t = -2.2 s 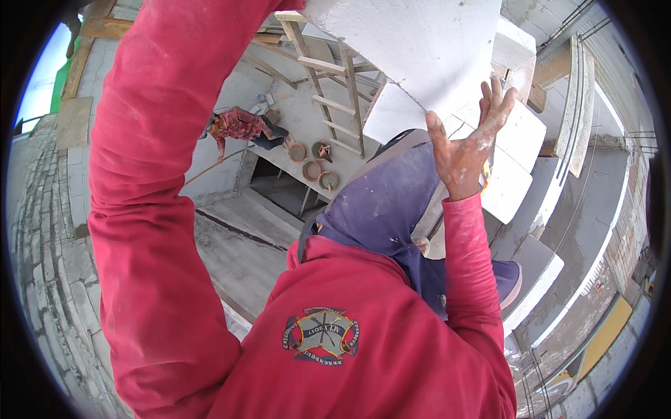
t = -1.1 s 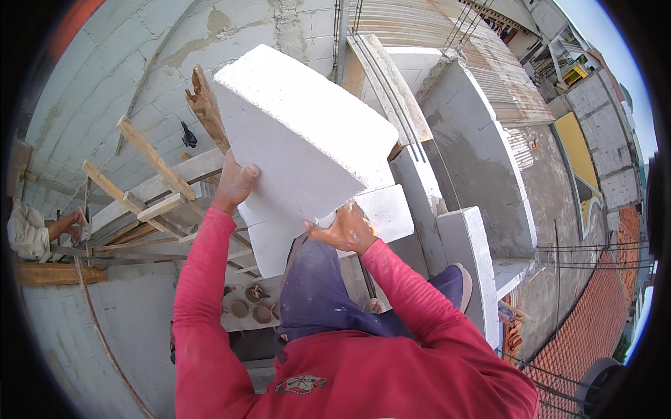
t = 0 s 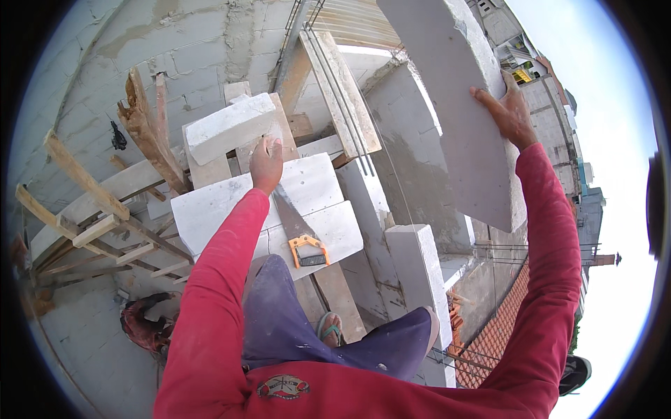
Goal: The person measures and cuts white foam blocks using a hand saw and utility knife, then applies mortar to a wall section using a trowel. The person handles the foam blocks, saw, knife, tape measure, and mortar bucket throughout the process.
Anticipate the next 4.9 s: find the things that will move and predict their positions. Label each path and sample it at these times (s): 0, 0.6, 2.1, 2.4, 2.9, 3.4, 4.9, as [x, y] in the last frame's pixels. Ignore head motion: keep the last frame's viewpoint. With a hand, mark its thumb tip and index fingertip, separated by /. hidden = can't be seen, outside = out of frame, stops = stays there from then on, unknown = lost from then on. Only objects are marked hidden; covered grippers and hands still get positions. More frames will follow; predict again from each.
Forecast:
large white foam block: [461, 100] [412, 117] [382, 154] [381, 153] [382, 154] [390, 166] [388, 164]
left hand: [278, 141]/[272, 137] [255, 204]/[245, 190] stops
right hand: [474, 89]/[500, 74] [421, 108]/[439, 109] [383, 143]/[404, 131] [382, 143]/[402, 131] [382, 143]/[402, 131] [381, 141]/[401, 129] [393, 141]/[404, 136]

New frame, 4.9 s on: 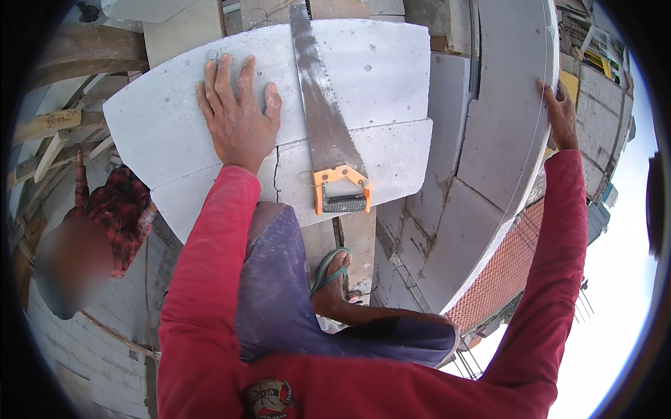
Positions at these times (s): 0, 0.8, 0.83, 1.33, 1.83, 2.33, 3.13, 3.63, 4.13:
large white foam block: [508, 100] [506, 114] [506, 113] [505, 91] [504, 91] [504, 99] [506, 123] [505, 120] [501, 111]
right hand: [538, 83]/[545, 80] [532, 86]/[551, 83] [530, 87]/[549, 84] [524, 103]/[548, 96] [524, 104]/[548, 98] [523, 104]/[547, 97] [520, 101]/[544, 90] [530, 97]/[544, 89] [512, 90]/[537, 88]

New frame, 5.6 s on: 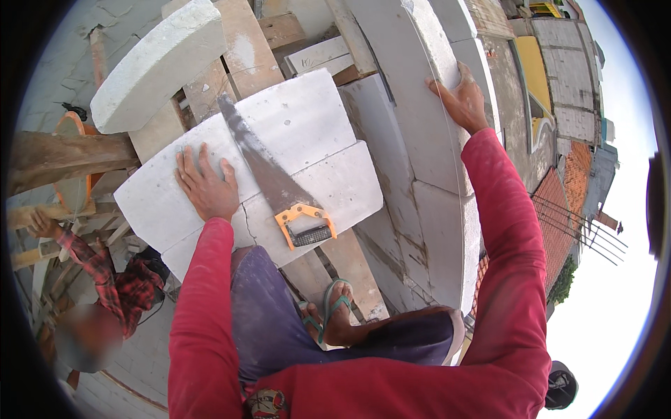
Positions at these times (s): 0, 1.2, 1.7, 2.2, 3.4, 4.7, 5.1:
large white foam block: [419, 89] [418, 93] [406, 68] [397, 70] [404, 94] stops
left hand: [222, 161]/[204, 144] [222, 160]/[203, 144] [220, 161]/[201, 145] [342, 42]/[327, 48] [371, 18]/[354, 27] [365, 22]/[357, 37] [365, 22]/[352, 35]
right hand: [430, 83]/[460, 67] [424, 82]/[455, 65] [422, 82]/[448, 65] [418, 89]/[442, 62] [452, 129]/[448, 103] [448, 135]/[456, 109] [448, 135]/[454, 107]

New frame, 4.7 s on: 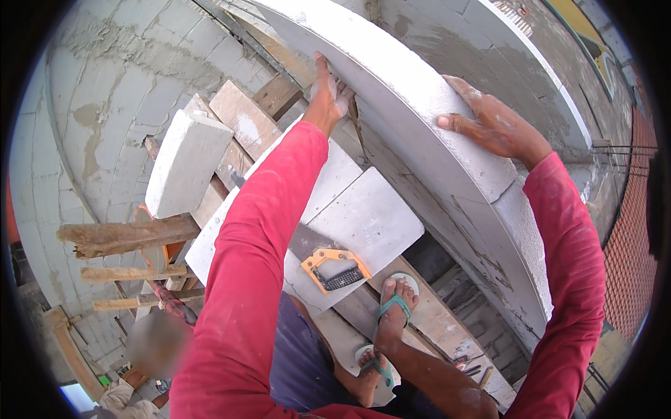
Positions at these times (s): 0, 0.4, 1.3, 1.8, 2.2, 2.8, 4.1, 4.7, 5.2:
large white foam block: [388, 89] [389, 93] [386, 88] [386, 86] [395, 83] [418, 77] [243, 257] [258, 245] [268, 233]
left hand: [313, 54]/[333, 66] [313, 53]/[329, 67] [316, 52]/[332, 65] [318, 52]/[335, 63] [323, 49]/[338, 57] [309, 52]/[341, 52] [190, 306]/[197, 300] [204, 293]/[211, 296] [217, 288]/[224, 290]
right hand: [436, 119]/[450, 80] [434, 120]/[446, 80] [438, 120]/[451, 81] [440, 121]/[453, 82] [390, 82]/[431, 50] [391, 56]/[423, 21] [246, 271]/[224, 221] [232, 232]/[245, 196] [238, 226]/[249, 194]

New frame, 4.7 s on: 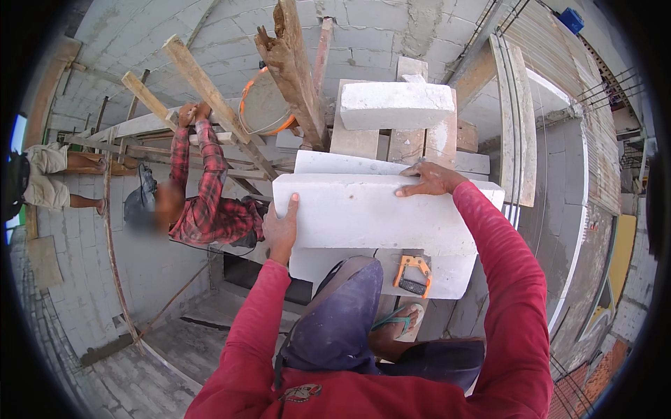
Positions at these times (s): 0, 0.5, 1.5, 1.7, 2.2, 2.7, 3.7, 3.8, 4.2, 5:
large white foam block: [383, 213] [387, 207] [459, 190] stops
orange bucket full of mortar: [268, 103] [268, 103] [269, 124] [266, 161] [244, 226] [263, 300] [427, 227] [421, 237] [431, 248] [423, 250]
mortar trowel: hidden hidden hidden hidden hidden hidden [298, 414] outside outside [448, 367]
left hand: [297, 196]/[284, 198] [300, 198]/[291, 200] [235, 110]/[237, 109] [218, 130]/[218, 133] [196, 222]/[193, 233] [168, 249]/[170, 269] [413, 156]/[390, 154] [414, 157]/[391, 156] [386, 174]/[378, 191] [367, 199]/[368, 209]
right hand: [400, 198]/[408, 175] [390, 190]/[405, 174] [504, 316]/[512, 298] [505, 324]/[513, 307] [506, 303]/[510, 285] [510, 342]/[521, 324] outside [301, 417]/[293, 416] outside [434, 387]/[424, 389]

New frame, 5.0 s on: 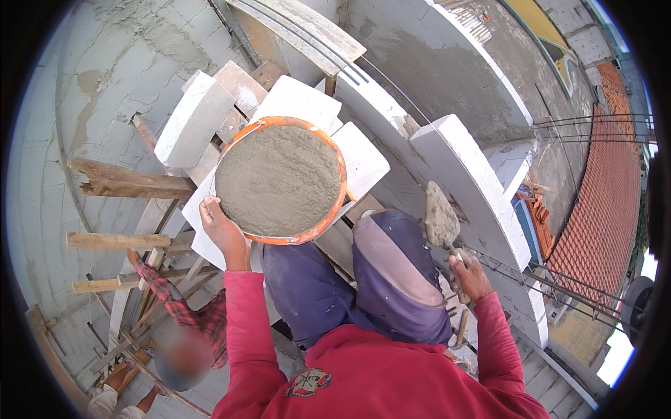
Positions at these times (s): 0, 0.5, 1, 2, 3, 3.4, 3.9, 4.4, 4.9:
orange bucket full of mortar: [281, 180] [277, 180] [273, 180] [285, 164] [277, 180] [275, 182] [283, 166] [276, 181] [279, 183]
mortar trowel: [443, 228] [357, 66] [375, 81] [342, 153] [343, 51] [354, 70] [340, 150] [300, 123] [326, 40]
left hand: [205, 198]/[219, 202] [200, 193]/[214, 197] [197, 187]/[209, 192] [212, 167]/[229, 170] [202, 185]/[215, 192] [200, 187]/[215, 194] [212, 168]/[231, 171] [204, 191]/[216, 195] [204, 194]/[218, 201]
right hand: [452, 257]/[449, 266] [359, 95]/[367, 85] [374, 109]/[383, 96] [354, 166]/[359, 148] [348, 75]/[355, 68] [359, 97]/[367, 83] [353, 164]/[351, 138] [346, 119]/[340, 139] [332, 65]/[340, 52]

